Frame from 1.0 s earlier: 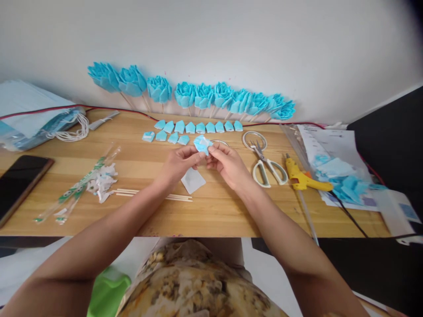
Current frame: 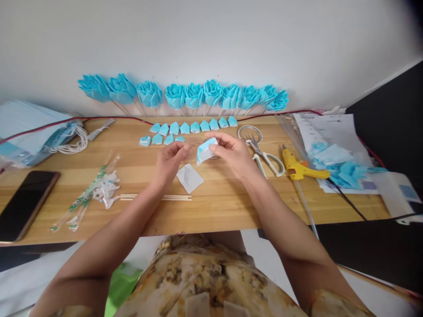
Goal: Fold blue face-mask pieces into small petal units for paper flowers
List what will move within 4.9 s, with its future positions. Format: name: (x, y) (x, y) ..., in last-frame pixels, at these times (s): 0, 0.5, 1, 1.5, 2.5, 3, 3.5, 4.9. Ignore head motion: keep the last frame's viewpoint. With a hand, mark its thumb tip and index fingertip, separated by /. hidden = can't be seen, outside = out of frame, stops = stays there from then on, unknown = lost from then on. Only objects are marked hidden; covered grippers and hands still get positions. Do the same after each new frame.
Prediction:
blue and white face-mask piece: (206, 151) (199, 158) (196, 160) (195, 158) (200, 152) (201, 151) (199, 152) (198, 155)
left hand: (192, 145)/(192, 151) (201, 155)/(196, 158) (198, 154)/(195, 157) (196, 150)/(192, 154) (185, 139)/(194, 143) (197, 151)/(197, 151) (197, 151)/(194, 155) (195, 149)/(191, 155)
right hand: (208, 147)/(205, 137) (202, 152)/(198, 144) (202, 155)/(200, 156) (204, 152)/(199, 150) (201, 152)/(205, 155) (202, 151)/(205, 153) (198, 153)/(203, 155) (198, 158)/(202, 160)

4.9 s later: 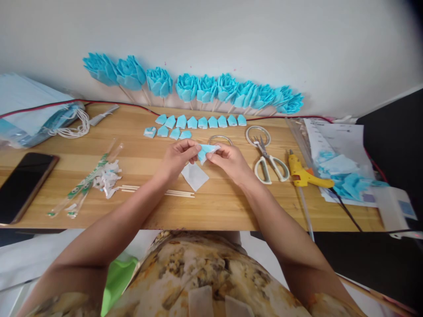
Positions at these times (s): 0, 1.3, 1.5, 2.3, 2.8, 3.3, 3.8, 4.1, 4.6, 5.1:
blue and white face-mask piece: (206, 152) (204, 150) (205, 148) (200, 150) (203, 148) (203, 151) (199, 149) (198, 148) (201, 150) (201, 150)
right hand: (206, 155)/(210, 158) (203, 154)/(208, 154) (206, 150)/(208, 146) (210, 151)/(204, 148) (219, 140)/(212, 137) (211, 148)/(209, 148) (212, 151)/(200, 147) (216, 151)/(199, 146) (213, 149)/(206, 150) (207, 152)/(205, 141)

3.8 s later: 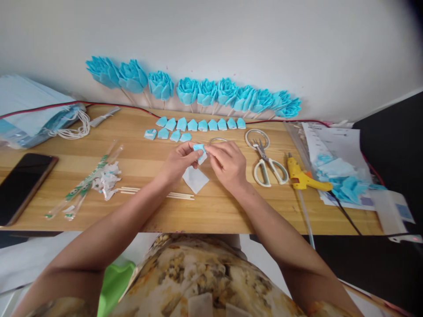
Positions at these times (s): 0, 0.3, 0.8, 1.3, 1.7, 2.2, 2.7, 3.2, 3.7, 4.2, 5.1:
blue and white face-mask piece: (200, 151) (198, 150) (201, 152) (201, 152) (203, 154) (208, 149) (210, 146) (207, 148) stops
right hand: (212, 153)/(200, 149) (216, 153)/(200, 148) (213, 152)/(206, 152) (207, 154)/(205, 143) (204, 158)/(206, 155) (209, 152)/(213, 156) (213, 150)/(215, 154) (209, 152)/(212, 154) (208, 153)/(212, 157) (207, 154)/(209, 158) (207, 153)/(213, 158)

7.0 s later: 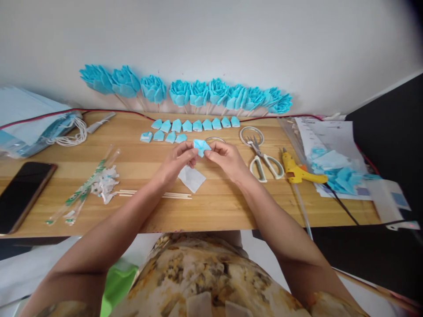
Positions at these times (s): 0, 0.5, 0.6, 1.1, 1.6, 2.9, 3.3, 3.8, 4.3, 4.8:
left hand: (200, 150)/(198, 152) (202, 153)/(196, 159) (202, 153)/(197, 158) (205, 154)/(195, 157) (204, 153)/(195, 156) (197, 155)/(191, 162) (198, 156)/(191, 162) (199, 156)/(194, 160) (204, 158)/(199, 159) (204, 157)/(198, 159)
right hand: (204, 152)/(210, 157) (205, 150)/(206, 156) (205, 150)/(207, 155) (203, 152)/(209, 159) (201, 154)/(206, 161) (251, 129)/(245, 123) (253, 146)/(250, 143) (259, 139)/(257, 141) (225, 152)/(220, 153) (210, 157)/(201, 157)

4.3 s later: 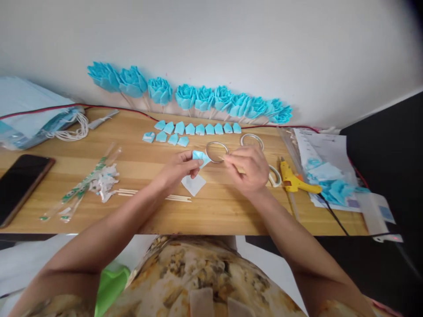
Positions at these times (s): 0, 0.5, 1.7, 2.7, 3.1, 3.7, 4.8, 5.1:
blue and white face-mask piece: (201, 158) (199, 158) (202, 155) (206, 153) (205, 153) (203, 159) (209, 154) (207, 158)
left hand: (206, 162)/(201, 163) (206, 162)/(201, 163) (209, 161)/(204, 162) (206, 157)/(204, 163) (199, 151)/(203, 161) (201, 152)/(197, 164) (204, 150)/(202, 164) (208, 158)/(200, 167)
right hand: (228, 159)/(223, 160) (212, 162)/(204, 162) (212, 159)/(206, 159) (215, 155)/(210, 159) (216, 155)/(210, 158) (213, 159)/(210, 146) (211, 157)/(209, 142) (209, 160)/(208, 142)

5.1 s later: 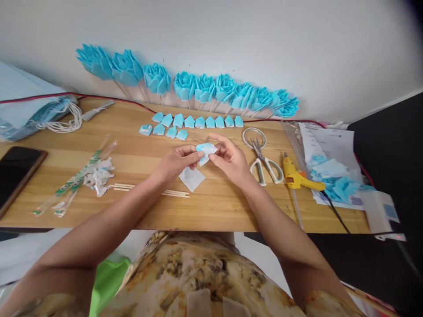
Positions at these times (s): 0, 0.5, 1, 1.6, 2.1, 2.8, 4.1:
blue and white face-mask piece: (206, 152) (199, 144) (200, 142) (204, 145) (201, 150) (201, 155) (202, 155)
left hand: (207, 153)/(198, 162) (200, 143)/(189, 156) (204, 148)/(195, 156) (209, 152)/(195, 164) (207, 155)/(200, 156) (204, 159)/(200, 160) (204, 154)/(198, 161)
right hand: (208, 155)/(207, 136) (213, 156)/(210, 145) (208, 153)/(207, 153) (210, 151)/(212, 151) (207, 154)/(210, 140) (209, 154)/(205, 156) (215, 150)/(211, 140)

